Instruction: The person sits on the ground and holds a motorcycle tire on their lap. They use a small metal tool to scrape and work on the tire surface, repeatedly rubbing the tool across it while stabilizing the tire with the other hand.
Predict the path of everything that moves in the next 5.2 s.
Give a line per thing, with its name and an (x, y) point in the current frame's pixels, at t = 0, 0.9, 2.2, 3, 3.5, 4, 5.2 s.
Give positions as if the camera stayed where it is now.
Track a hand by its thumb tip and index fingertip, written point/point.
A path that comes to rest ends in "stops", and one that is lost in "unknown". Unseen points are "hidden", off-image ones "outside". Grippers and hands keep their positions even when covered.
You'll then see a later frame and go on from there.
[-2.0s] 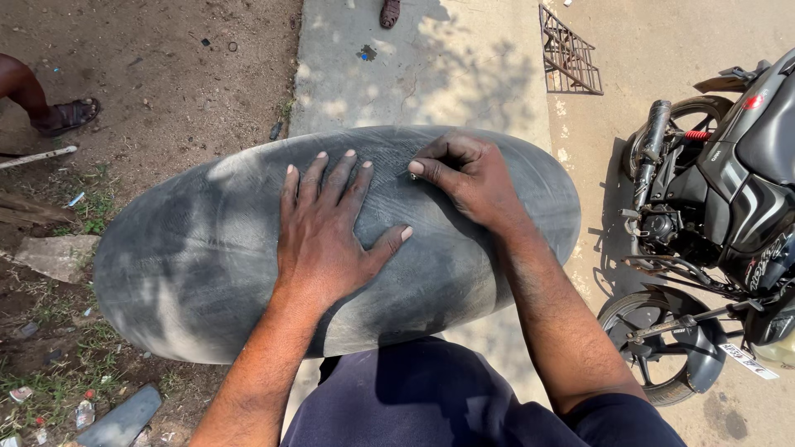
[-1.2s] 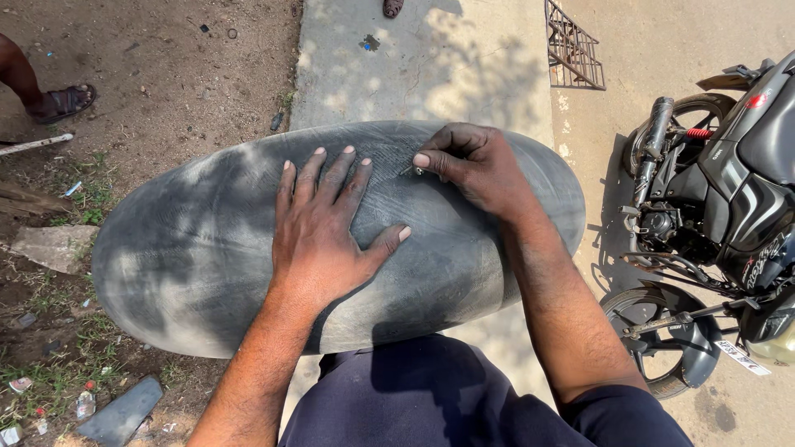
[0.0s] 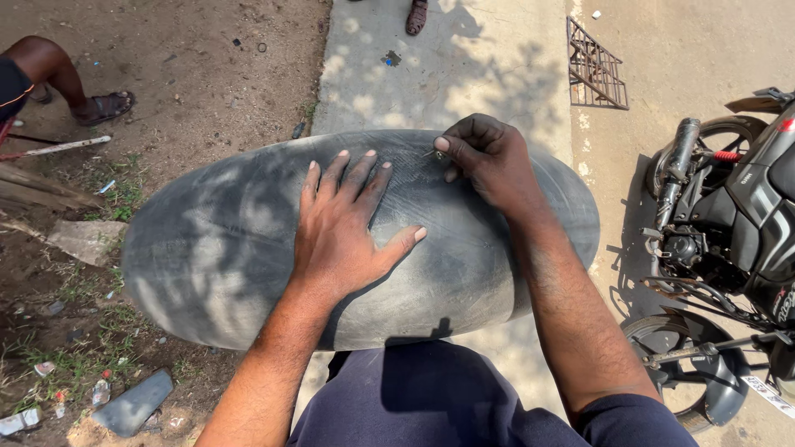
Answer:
large gray inflated tire tube: (360, 238) (412, 260) (388, 248) (372, 255) (371, 265) (375, 264) (351, 260)
small metal tool with ring: (437, 154) (551, 120) (449, 167) (447, 183) (624, 423) (446, 159) (434, 171)
left hand: (417, 239)/(381, 176) (445, 162)/(377, 132) (417, 217)/(385, 158) (408, 223)/(359, 164) (410, 223)/(363, 163) (418, 224)/(363, 164) (411, 225)/(364, 163)
right hand: (439, 144)/(444, 147) (568, 119)/(568, 113) (454, 159)/(454, 157) (461, 172)/(456, 168) (682, 416)/(640, 386) (452, 159)/(447, 151) (435, 164)/(436, 159)

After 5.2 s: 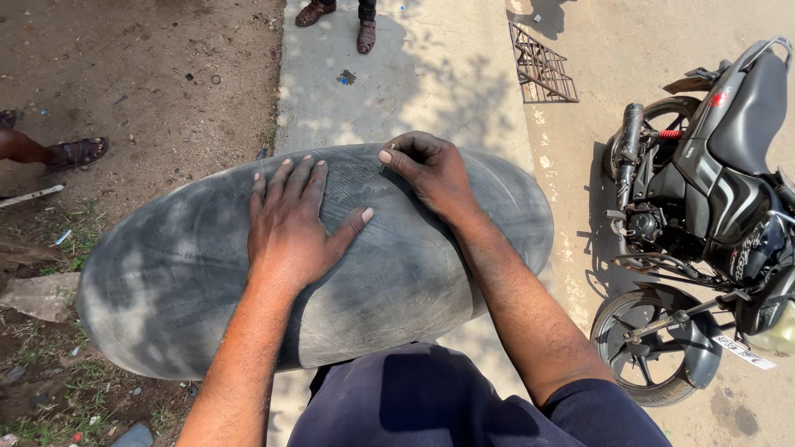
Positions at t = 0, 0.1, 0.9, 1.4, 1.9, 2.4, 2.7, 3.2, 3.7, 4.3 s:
large gray inflated tire tube: (317, 258) (315, 258) (320, 259) (311, 257) (325, 251) (317, 258) (295, 265) (289, 266) (299, 268) (284, 271)
small metal tool with ring: (384, 164) (386, 156) (386, 153) (372, 150) (383, 148) (374, 152) (359, 168) (350, 176) (356, 177) (361, 168)
left hand: (368, 216)/(317, 165) (368, 216)/(317, 164) (369, 218)/(317, 167) (372, 216)/(318, 162) (358, 198)/(292, 145) (145, 157)/(20, 155) (342, 241)/(284, 180) (340, 239)/(283, 180) (347, 236)/(286, 178) (351, 233)/(292, 174)
right hand: (383, 157)/(385, 153) (382, 160)/(382, 152) (383, 149)/(383, 149) (373, 139)/(375, 140) (383, 137)/(388, 140) (375, 137)/(380, 138) (361, 157)/(367, 159) (349, 161)/(359, 164) (357, 160)/(366, 163) (362, 153)/(374, 160)

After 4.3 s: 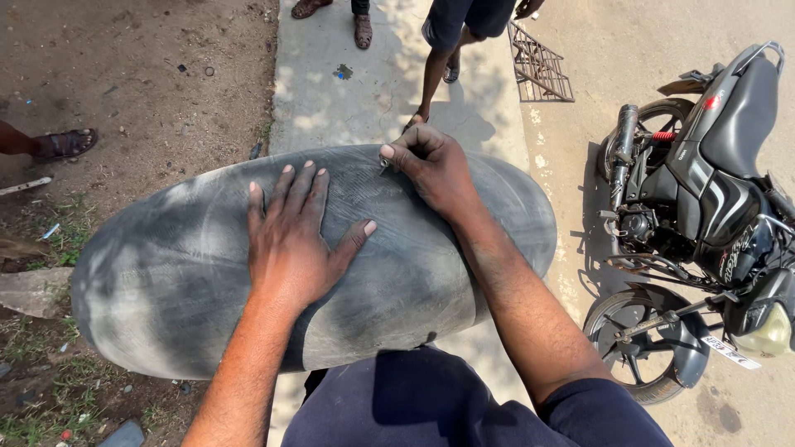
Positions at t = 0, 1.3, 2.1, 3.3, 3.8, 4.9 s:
large gray inflated tire tube: (314, 258) (307, 263) (231, 285) (227, 282) (232, 285) (236, 287)
small metal tool with ring: (384, 164) (382, 173) (277, 194) (267, 173) (269, 182) (263, 183)
left hand: (376, 224)/(321, 169) (366, 232)/(302, 178) (313, 247)/(219, 209) (308, 244)/(213, 202) (314, 248)/(219, 202) (315, 249)/(220, 208)
right hand: (386, 150)/(396, 157) (382, 156)/(390, 160) (272, 180)/(282, 177) (260, 161)/(275, 162) (262, 169)/(278, 170) (254, 171)/(271, 171)

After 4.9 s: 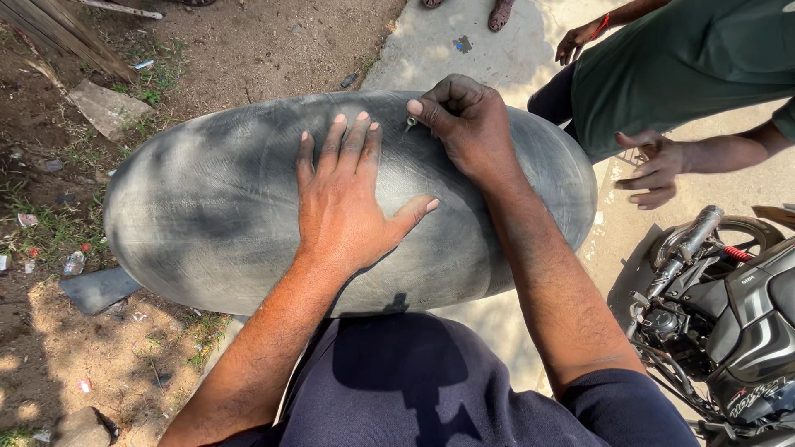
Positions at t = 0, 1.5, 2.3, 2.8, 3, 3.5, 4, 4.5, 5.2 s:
large gray inflated tire tube: (350, 204) (363, 210) (359, 213) (351, 208) (350, 209) (357, 208) (365, 207) stops
small metal tool with ring: (411, 122) (413, 108) (407, 114) (397, 132) (398, 134) (397, 136) (405, 133) (437, 115) (442, 112)
left hand: (434, 205)/(369, 126) (425, 208)/(360, 131) (415, 217)/(364, 136) (418, 218)/(368, 134) (419, 216)/(367, 135) (426, 216)/(373, 136) (435, 215)/(383, 134) stops
right hand: (411, 108)/(423, 114) (410, 93)/(422, 101) (399, 101)/(413, 113) (399, 116)/(410, 124) (402, 112)/(412, 121) (404, 113)/(414, 121) (412, 109)/(422, 117) (433, 100)/(446, 110) (439, 99)/(453, 113)

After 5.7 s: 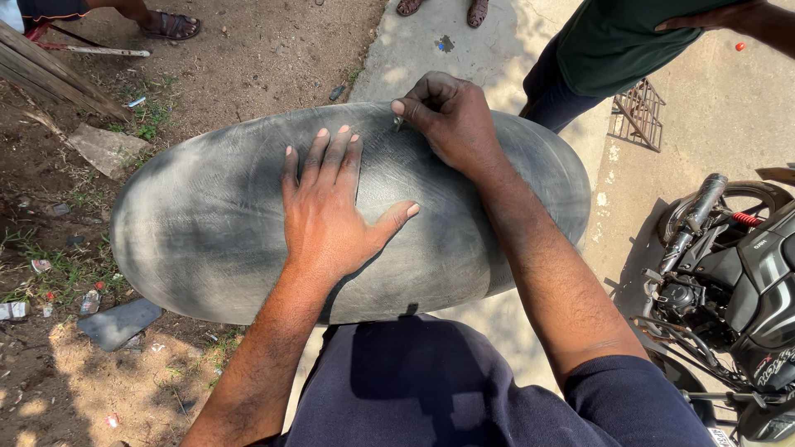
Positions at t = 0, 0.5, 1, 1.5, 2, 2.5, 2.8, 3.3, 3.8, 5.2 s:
large gray inflated tire tube: (350, 214) (353, 215) (356, 214) (368, 225) (361, 236) (312, 264) (313, 272) (328, 277) (325, 283) (303, 281)
small metal tool with ring: (399, 120) (393, 129) (419, 119) (476, 163) (434, 201) (451, 215) (468, 227) (452, 226) (387, 248) (394, 253)
left hand: (415, 211)/(351, 139) (415, 213)/(352, 139) (418, 214)/(364, 138) (439, 250)/(406, 174) (414, 280)/(384, 202) (387, 312)/(357, 236) (301, 173)/(246, 171) (362, 222)/(306, 171) (366, 252)/(363, 252) (323, 287)/(286, 226)
right hand: (395, 107)/(410, 113) (395, 109)/(407, 115) (418, 100)/(428, 110) (485, 152)/(488, 159) (438, 190)/(446, 193) (465, 198)/(465, 209) (487, 214)/(484, 221) (466, 216)/(462, 220) (397, 240)/(399, 239) (398, 250)/(401, 234)

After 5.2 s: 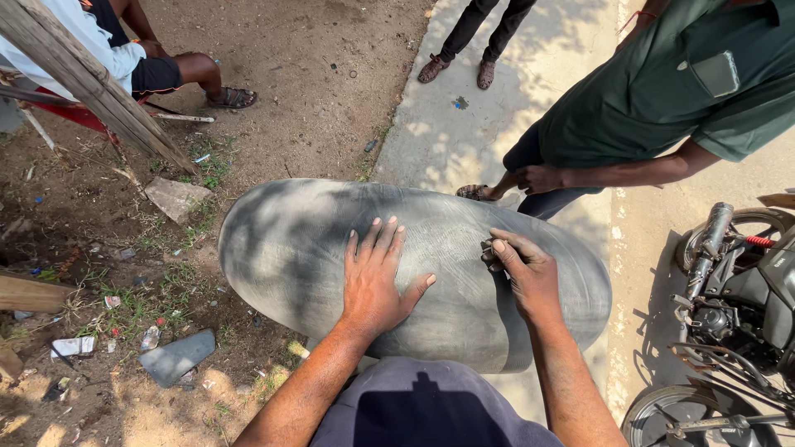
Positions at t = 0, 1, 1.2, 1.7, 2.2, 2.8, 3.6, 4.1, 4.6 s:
large gray inflated tire tube: (415, 273) (388, 276) (397, 272) (416, 268) (419, 270) (410, 273) stops
small metal tool with ring: (488, 247) (479, 246) (481, 238) (473, 239) (446, 238) (461, 220) (448, 229) (445, 232) (452, 236)
right hand: (494, 243)/(491, 232) (488, 246)/(486, 244) (489, 237)/(488, 235) (481, 233)/(482, 230) (459, 225)/(458, 221) (467, 217)/(466, 220) (458, 218)/(457, 219) (452, 223)/(452, 224) (461, 226)/(458, 226)

